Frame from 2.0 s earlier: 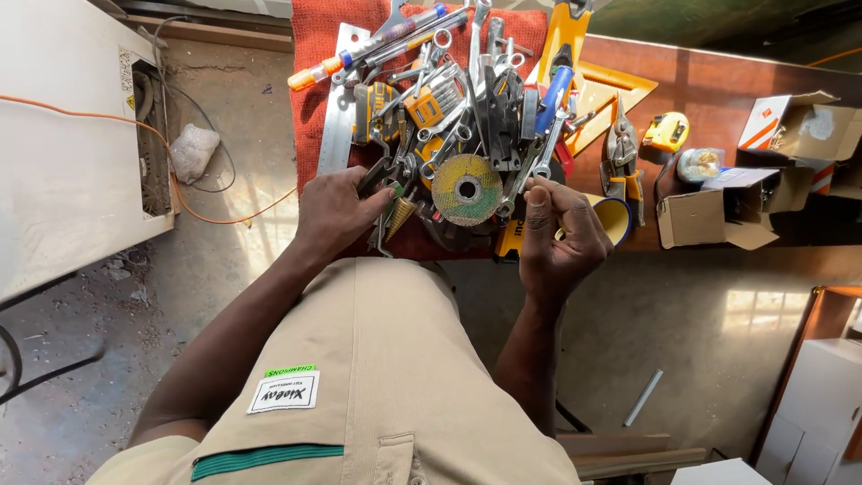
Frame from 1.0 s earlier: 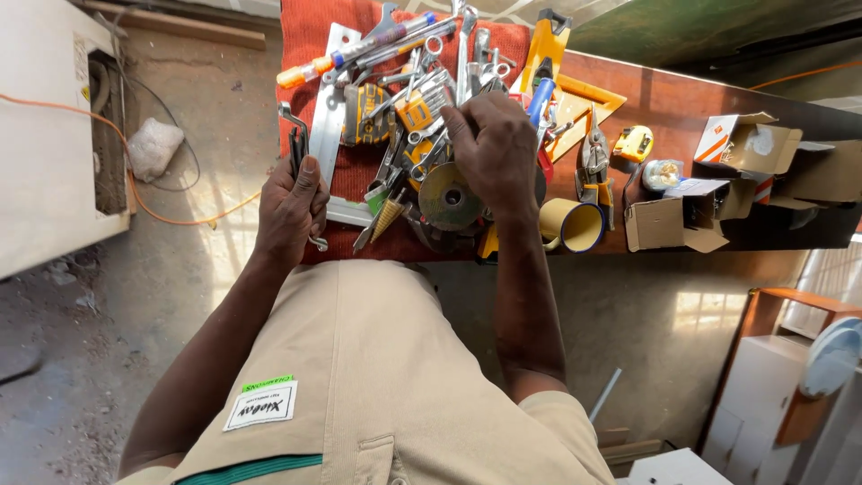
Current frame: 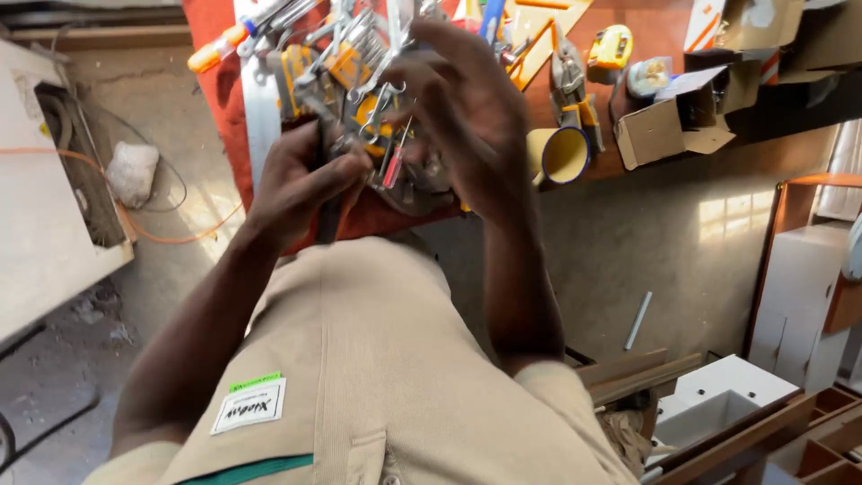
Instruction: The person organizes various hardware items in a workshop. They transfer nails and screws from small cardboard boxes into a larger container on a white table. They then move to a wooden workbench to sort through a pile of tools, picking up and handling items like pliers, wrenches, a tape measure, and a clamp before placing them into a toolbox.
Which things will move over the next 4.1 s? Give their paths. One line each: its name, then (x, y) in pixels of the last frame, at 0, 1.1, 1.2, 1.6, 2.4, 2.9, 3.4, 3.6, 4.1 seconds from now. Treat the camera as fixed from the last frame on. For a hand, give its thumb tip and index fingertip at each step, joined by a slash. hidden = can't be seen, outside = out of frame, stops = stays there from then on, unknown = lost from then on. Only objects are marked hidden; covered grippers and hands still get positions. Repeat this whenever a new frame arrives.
bunch of wrenches and screwdrivers: (330, 168) (277, 198) (274, 199) (280, 194) (302, 188) (291, 191) (276, 194) stops
red and black screwdriver: (331, 209) (320, 249) (317, 249) (319, 246) (337, 241) (330, 245) (316, 245) (306, 243) (306, 244)
left hand: (354, 161)/(357, 163) (291, 162)/(282, 201) (287, 161)/(279, 200) (281, 154)/(292, 186) (287, 147)/(317, 173) (280, 151)/(307, 177) (265, 150)/(292, 179) (262, 150)/(290, 179) (255, 153)/(299, 175)
right hand: (435, 88)/(423, 53) (487, 90)/(488, 102) (489, 93)/(489, 104) (520, 102)/(518, 106) (451, 133)/(469, 140) (459, 127)/(466, 132) (477, 139)/(477, 138) (494, 142)/(497, 140) (288, 165)/(297, 161)

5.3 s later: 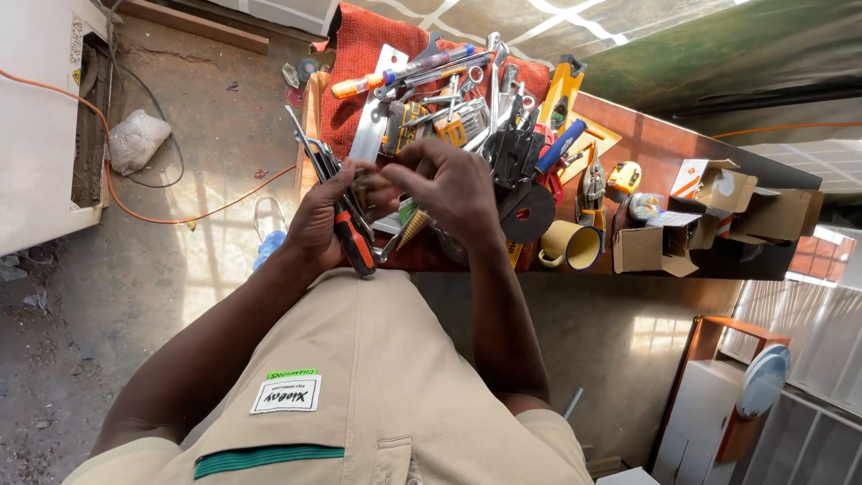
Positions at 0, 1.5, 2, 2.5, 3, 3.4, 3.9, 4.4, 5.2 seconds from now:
bunch of wrenches and screwdrivers: (337, 197) (319, 189) (308, 198) (309, 185) (312, 190) (307, 195) (306, 193) (316, 187) (315, 209)
red and black screwdriver: (356, 245) (347, 234) (332, 243) (339, 227) (338, 233) (331, 238) (332, 234) (339, 237) (328, 261)
clear screwdriver with blue cap: (431, 63) (431, 63) (413, 87) (329, 134) (322, 164) (314, 171) (311, 174) (320, 166) (304, 189)
left hand: (353, 164)/(370, 171) (322, 153)/(341, 164) (302, 162)/(322, 177) (300, 145)/(337, 136) (305, 150)/(328, 153) (296, 154)/(321, 156) (293, 151)/(318, 155) (305, 147)/(337, 152) (327, 189)/(324, 195)
right hand: (389, 164)/(402, 152) (342, 156)/(342, 158) (432, 78)/(435, 66) (358, 166)/(347, 151) (428, 71)/(432, 60) (448, 80)/(445, 79) (472, 75)/(466, 84) (347, 183)/(360, 185) (407, 83)/(403, 60)

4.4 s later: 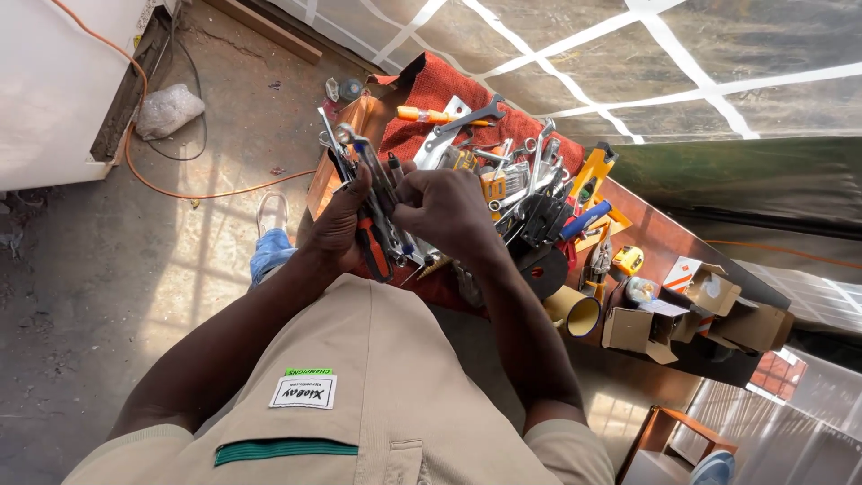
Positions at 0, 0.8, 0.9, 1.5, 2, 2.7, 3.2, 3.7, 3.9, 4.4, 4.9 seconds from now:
bunch of wrenches and screwdrivers: (366, 199) (362, 219) (355, 220) (340, 210) (368, 217) (370, 222) (370, 218) (392, 220) (391, 218) (396, 217) (400, 217)
orange screwdriver: (438, 117) (438, 117) (438, 114) (435, 103) (383, 185) (375, 195) (372, 186) (393, 189) (394, 190) (396, 189) (402, 189)
red and black screwdriver: (374, 251) (360, 270) (354, 273) (342, 262) (361, 266) (363, 274) (367, 268) (383, 270) (383, 271) (389, 272) (391, 272)
clear screwdriver with blue cap: (376, 182) (361, 200) (348, 201) (331, 192) hidden hidden hidden hidden hidden hidden hidden
dark pin spanner: (469, 119) (469, 119) (458, 121) (438, 154) (415, 191) (387, 246) (392, 246) hidden hidden hidden hidden
left hand: (369, 162)/(393, 173) (379, 205)/(372, 209) (372, 205)/(364, 210) (345, 187)/(360, 185) (379, 193)/(390, 194) (384, 211)/(386, 204) (384, 202)/(389, 201) (401, 206)/(404, 204) (402, 207)/(404, 204) (405, 207)/(413, 200) (409, 211)/(417, 204)
right hand: (399, 203)/(409, 208) (466, 128)/(468, 109) (462, 122)/(465, 108) (444, 158)/(440, 152) (404, 210)/(410, 199) (491, 158)/(497, 153) (478, 189)/(484, 191) (459, 208)/(460, 215) (535, 204)/(563, 202) (566, 264)/(574, 250) (558, 219)/(559, 223)

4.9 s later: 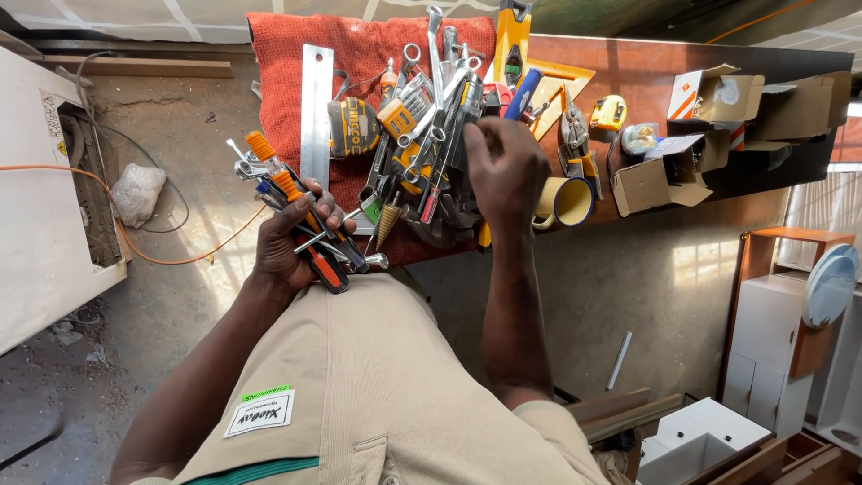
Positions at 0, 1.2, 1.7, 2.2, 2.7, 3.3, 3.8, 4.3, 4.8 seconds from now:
bunch of wrenches and screwdrivers: (306, 212) (271, 218) (283, 221) (268, 221) (280, 208) (276, 220) (274, 220) (281, 226) (268, 233)
orange screwdriver: (287, 185) (250, 187) (259, 184) (240, 182) (258, 173) (249, 183) (248, 183) (257, 187) (245, 196)
red and black screwdriver: (326, 268) (291, 277) (301, 284) (289, 281) (298, 273) (295, 282) (295, 283) (296, 289) (289, 292)
long screwdriver with translucent red handle: (431, 205) (431, 205) (431, 205) (431, 205) (431, 205) (433, 186) (432, 184) (330, 237) (331, 261)
long silver ring wrench: (435, 63) (400, 212) (291, 222) (273, 217) (270, 201) (276, 216) (275, 216) (281, 221) (269, 228)
left hand: (309, 202)/(317, 189) (275, 202)/(289, 185) (290, 219)/(299, 192) (279, 224)/(283, 199) (292, 208)/(306, 178) (283, 220)/(294, 186) (284, 224)/(294, 190) (294, 229)/(313, 194) (277, 237)/(290, 197)
right hand: (471, 126)/(476, 129) (392, 178)/(395, 195) (326, 229)/(339, 242) (436, 130)/(456, 138) (317, 221)/(319, 222) (415, 192)/(436, 215) (428, 202)/(427, 225) (334, 251)/(347, 261) (364, 181)/(374, 196)

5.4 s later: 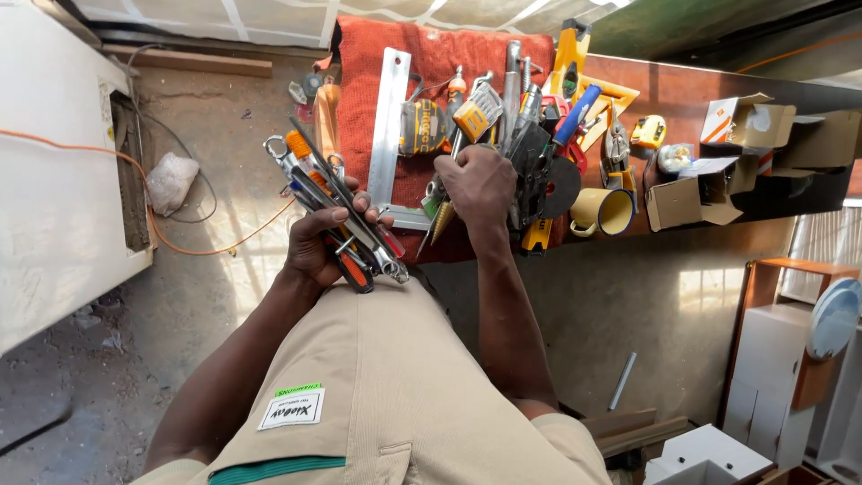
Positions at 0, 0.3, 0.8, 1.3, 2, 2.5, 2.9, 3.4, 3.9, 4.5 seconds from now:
bunch of wrenches and screwdrivers: (337, 209) (350, 207) (400, 204) (413, 199) (430, 197) (433, 190) (445, 199) (387, 216) (425, 247) (432, 315)
blue-handled file: (560, 140) (560, 140) (560, 140) (560, 140) (637, 103) (512, 169) (452, 185) (394, 197) (428, 232) (429, 298)
yellow-handled tin snips: (616, 156) (616, 156) (616, 156) (616, 156) (616, 156) (616, 156) (616, 156) (616, 156) (618, 154) (651, 144)
orange screwdriver: (318, 178) (331, 170) (385, 172) (398, 160) (413, 168) (422, 162) (430, 170) (369, 187) hidden hidden
red and black screwdriver: (353, 268) (361, 268) (405, 268) (418, 258) (443, 258) (445, 258) (450, 257) (398, 274) (443, 307) (472, 351)
long screwdriver with translucent red handle: (389, 241) (400, 245) (436, 243) (443, 237) (461, 230) hidden hidden hidden hidden hidden
long silver ring wrench: (337, 209) (348, 206) (397, 204) (412, 202) (429, 199) hidden hidden hidden hidden hidden
silver ring wrench: (462, 135) (510, 148) (644, 200) (543, 197) (571, 198) hidden hidden hidden hidden hidden
left hand: (346, 215)/(355, 182) (354, 214)/(363, 183) (399, 209)/(409, 186) (412, 198)/(423, 167) (428, 196)/(435, 165) (429, 189)/(443, 167) (441, 197)/(455, 160) (381, 211)/(396, 169) (418, 251)/(430, 214) (424, 318)/(428, 285)
right hand: (451, 164)/(451, 176) (470, 176)/(463, 187) (465, 224)/(450, 217) (556, 168)/(549, 183) (672, 68)/(661, 62) (500, 172)/(518, 144) (602, 182)/(605, 169) (685, 219)/(677, 220) (621, 176)/(639, 170) (660, 175)/(677, 161)

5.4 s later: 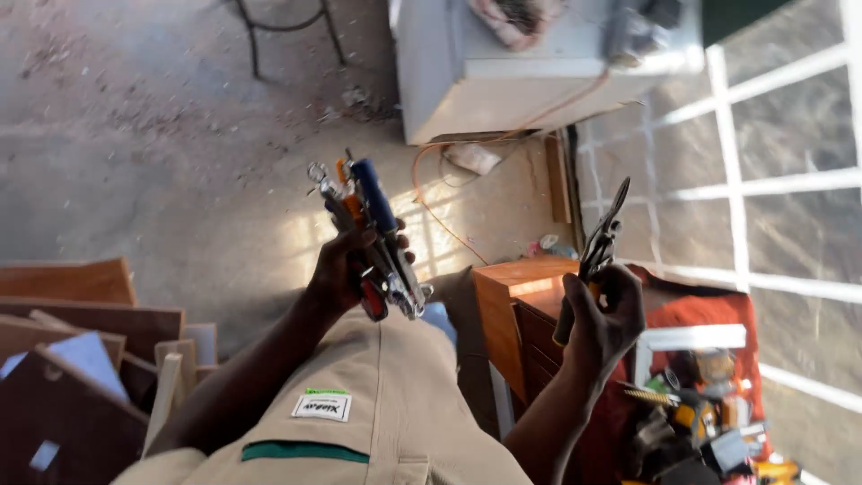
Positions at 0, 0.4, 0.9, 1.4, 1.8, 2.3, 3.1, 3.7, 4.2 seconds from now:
bunch of wrenches and screwdrivers: (370, 240) (281, 104) outside outside outside outside outside outside outside
blue-handled file: (387, 232) (292, 85) outside outside outside outside outside outside hidden
yellow-handled tin snips: (597, 259) (492, 57) outside outside outside outside outside outside hidden
orange screwdriver: (353, 205) (251, 66) outside outside outside outside outside outside hidden
red and black screwdriver: (372, 298) (297, 167) outside outside outside hidden hidden outside outside
left hand: (378, 240)/(396, 223) (278, 88)/(303, 79) outside outside outside outside outside outside outside
right hand: (561, 275)/(591, 280) (473, 79)/(497, 81) outside outside outside outside outside outside outside

